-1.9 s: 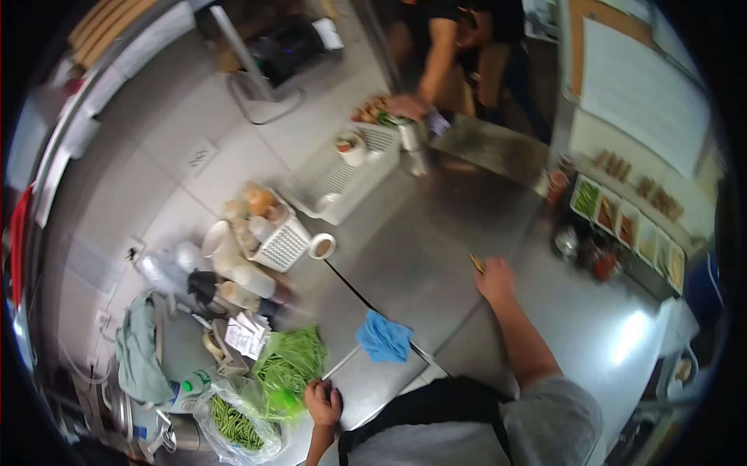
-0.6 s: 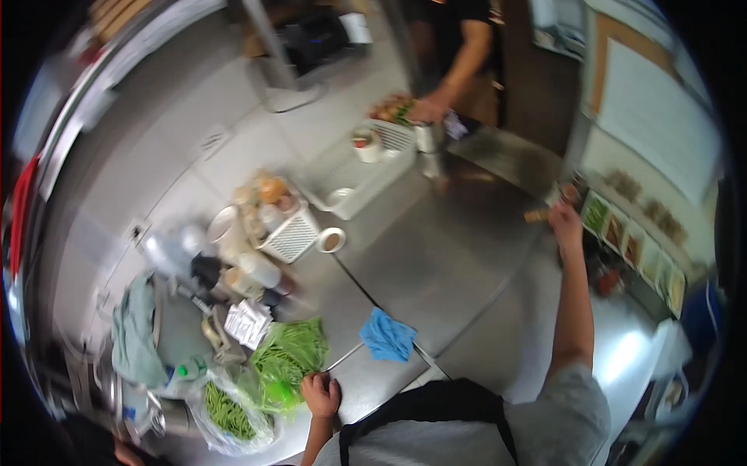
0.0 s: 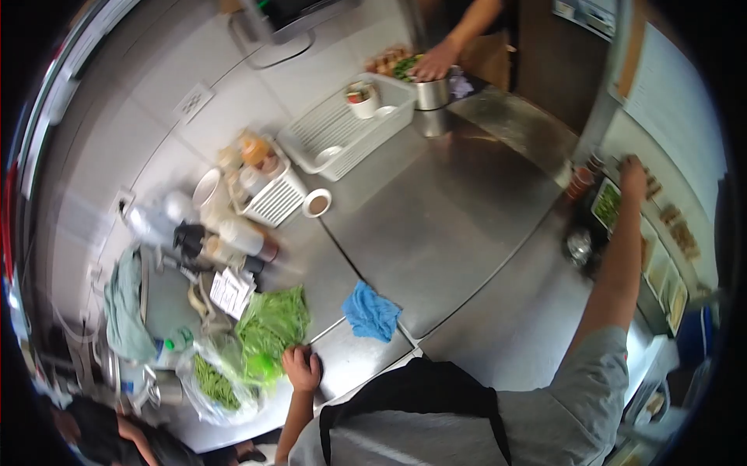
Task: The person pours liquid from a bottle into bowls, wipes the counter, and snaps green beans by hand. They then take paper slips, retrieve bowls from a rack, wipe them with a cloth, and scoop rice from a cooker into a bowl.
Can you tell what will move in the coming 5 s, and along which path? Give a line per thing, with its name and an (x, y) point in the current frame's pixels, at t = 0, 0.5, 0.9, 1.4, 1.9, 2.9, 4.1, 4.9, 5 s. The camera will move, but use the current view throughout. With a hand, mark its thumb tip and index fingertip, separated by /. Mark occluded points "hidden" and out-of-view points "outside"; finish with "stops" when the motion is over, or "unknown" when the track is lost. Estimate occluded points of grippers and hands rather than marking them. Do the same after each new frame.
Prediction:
small fried spring roll: (606, 170) (623, 160) stops
small white sauce bowl: (329, 154) (329, 154) (329, 154) (329, 154) (319, 160) (344, 172) (338, 224) stops
large squeeze bottle of brown sauce: hidden (232, 146) (232, 146) (232, 146) (232, 146) (232, 146) (232, 146) (221, 132) (272, 181)
left hand: (314, 356)/(307, 350) (311, 356)/(303, 349) (309, 357)/(301, 349) (309, 355)/(302, 347) (307, 353)/(301, 344) (305, 354)/(298, 346) (235, 139)/(230, 148) (199, 145)/(187, 141) (255, 197)/(239, 186)
right hand: (626, 161)/(629, 158) (416, 269)/(414, 251) (329, 282)/(321, 262) (320, 173)/(324, 148) (319, 170)/(315, 150) (332, 185)/(336, 161) (292, 277)/(291, 273) (288, 251)/(282, 249) (316, 196)/(295, 195)

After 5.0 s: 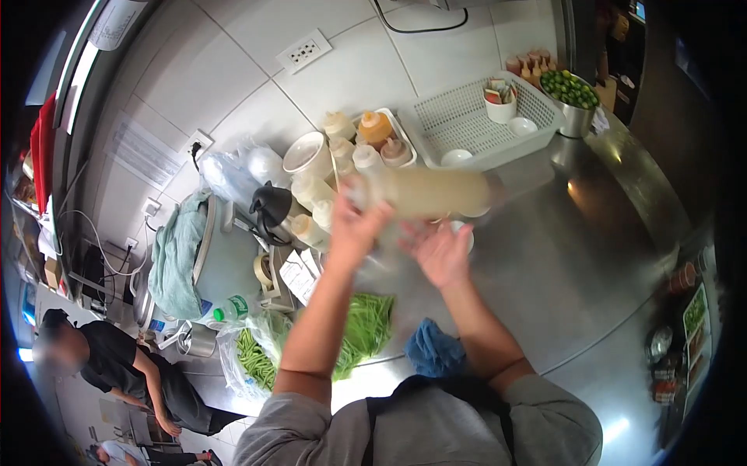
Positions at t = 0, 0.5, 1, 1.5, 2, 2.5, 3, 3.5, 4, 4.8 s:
large squeeze bottle of brown sauce: (420, 192) (513, 170) (510, 154) (516, 165) (489, 183) (493, 182) (479, 221) (340, 120) (350, 102) (362, 108)
left hand: (389, 204)/(365, 179) (435, 293)/(419, 257) unknown
right hand: (460, 219)/(430, 207) (496, 178)/(521, 162) (494, 159)/(512, 145) (502, 165)/(525, 154) (469, 193)/(485, 176) (475, 187)/(492, 172) (507, 221)/(487, 204) (401, 308)/(401, 291) (398, 304)/(399, 297) (400, 302)/(401, 298)

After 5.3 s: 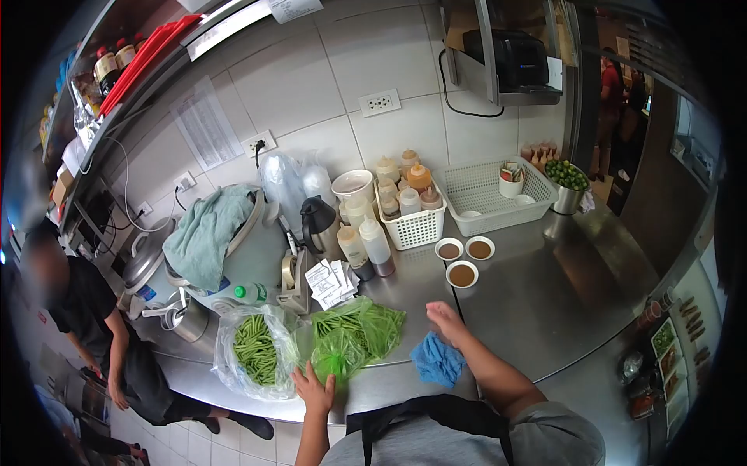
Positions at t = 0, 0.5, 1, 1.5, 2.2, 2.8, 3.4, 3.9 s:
left hand: (333, 378)/(307, 364) (345, 381)/(323, 370) (344, 381)/(323, 369) (331, 394)/(321, 372) (258, 365)/(253, 347) (264, 363)/(252, 341) (253, 354)/(247, 339) (318, 385)/(319, 364)
right hand: (425, 315)/(425, 311) (425, 385)/(418, 368) (424, 384)/(416, 369) (419, 375)/(418, 359) (423, 373)/(432, 357) stops

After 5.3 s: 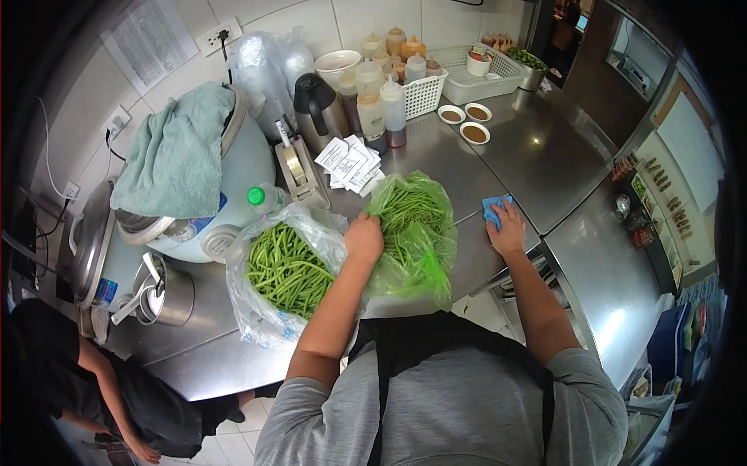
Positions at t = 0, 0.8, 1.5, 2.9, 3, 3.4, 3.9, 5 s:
green plastic bag of green beans: (412, 233) (417, 247) stops
handful of green beans: hidden hidden (414, 244) (352, 234) (351, 237) (384, 233) (383, 226) (363, 237)
left hand: (377, 227)/(374, 226) (396, 259)/(391, 258) (407, 250)/(406, 246) (359, 229)/(365, 229) (357, 230)/(363, 230) (386, 235)/(385, 228) (390, 224)/(391, 226) (348, 220)/(358, 223)
right hand: (492, 224)/(495, 206) (446, 272)/(445, 261) (422, 247)/(427, 244) (407, 216)/(414, 226) (399, 225)/(405, 229) (399, 231)/(401, 229) (413, 197)/(408, 203) (408, 230)/(415, 226)

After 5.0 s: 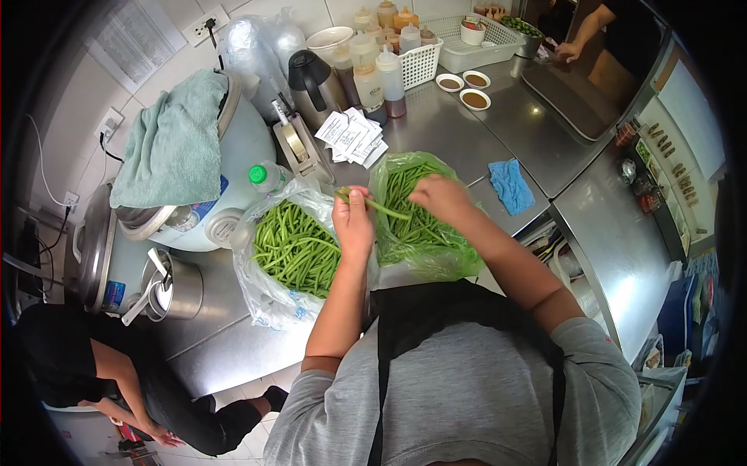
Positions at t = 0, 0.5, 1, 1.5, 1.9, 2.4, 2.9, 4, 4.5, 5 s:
handful of green beans: (371, 205) (394, 206) (374, 206) (377, 205) (369, 216) (387, 206) (403, 214) (389, 225) (368, 205) (400, 222)
left hand: (354, 189)/(364, 191) (401, 211)/(401, 207) (376, 192)/(383, 193) (378, 192)/(388, 192) (363, 194)/(370, 200) (394, 204)/(398, 203) (409, 213)/(401, 216) (393, 204)/(401, 211) (372, 198)/(379, 201) (408, 226)/(402, 222)
right hand: (416, 196)/(423, 192) (406, 201)/(412, 200) (422, 205)/(427, 209) (420, 181)/(419, 188) (410, 198)/(414, 208) (417, 212)/(423, 208) (427, 207)/(429, 207) (435, 187)/(437, 188) (427, 228)/(432, 224) (425, 209)/(428, 208)

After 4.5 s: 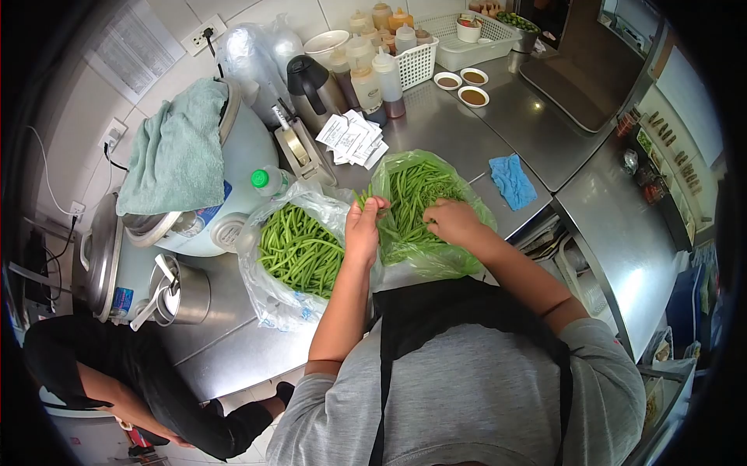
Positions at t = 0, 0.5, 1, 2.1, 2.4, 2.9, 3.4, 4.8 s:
handful of green beans: (369, 205) (401, 221) (403, 217) (393, 208) (376, 199) (407, 213) (406, 208) (361, 214)
left hand: (372, 197)/(380, 200) (410, 224)/(404, 221) (417, 217)/(417, 212) (401, 195)/(406, 198) (378, 192)/(385, 196) (413, 217)/(411, 212) (412, 208)/(413, 208) (375, 213)/(377, 206)
right hand: (429, 226)/(434, 222) (425, 206)/(428, 205) (439, 181)/(438, 184) (426, 194)/(432, 197) (429, 212)/(434, 208) (429, 218)/(431, 218) (425, 195)/(426, 198) (415, 203)/(421, 207)

